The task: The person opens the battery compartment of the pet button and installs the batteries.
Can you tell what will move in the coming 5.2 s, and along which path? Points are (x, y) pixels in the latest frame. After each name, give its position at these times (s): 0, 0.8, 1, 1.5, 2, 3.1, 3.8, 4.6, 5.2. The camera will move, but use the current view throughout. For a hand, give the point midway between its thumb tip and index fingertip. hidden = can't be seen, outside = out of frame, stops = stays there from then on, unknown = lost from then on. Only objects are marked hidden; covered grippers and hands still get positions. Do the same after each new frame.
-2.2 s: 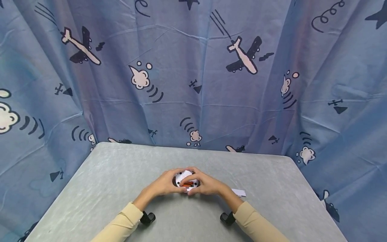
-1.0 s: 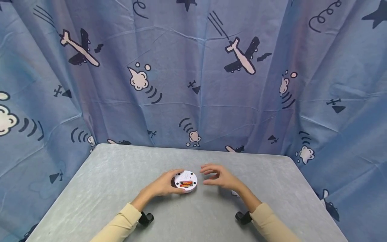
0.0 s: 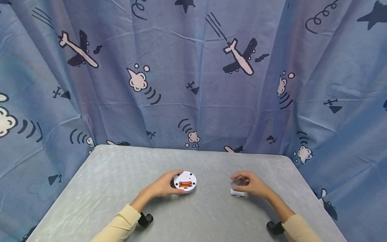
white battery cover: (237, 193) (237, 193) (237, 193) (239, 192) (240, 187) (223, 180) (192, 180) (187, 184) (188, 185)
right hand: (239, 183) (245, 191) (244, 193) (245, 193) (246, 188) (229, 181) (199, 181) (194, 185) (194, 186)

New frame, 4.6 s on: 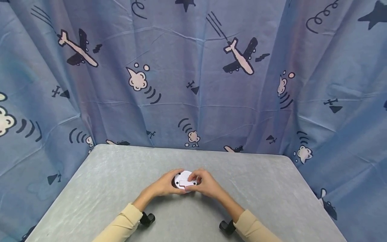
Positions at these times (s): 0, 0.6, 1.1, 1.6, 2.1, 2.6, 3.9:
right hand: (194, 185) (194, 186) (195, 185) (193, 178) (192, 179) (192, 180) (196, 177)

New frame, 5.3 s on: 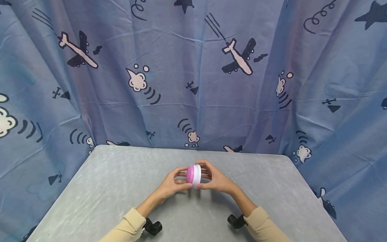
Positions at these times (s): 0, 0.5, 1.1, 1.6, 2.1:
pink and white pet button: (193, 176) (195, 178) (196, 182) (196, 185) (195, 187)
left hand: (197, 176) (198, 174) (199, 179) (200, 182) (200, 184)
right hand: (202, 174) (202, 177) (204, 181) (206, 182) (205, 184)

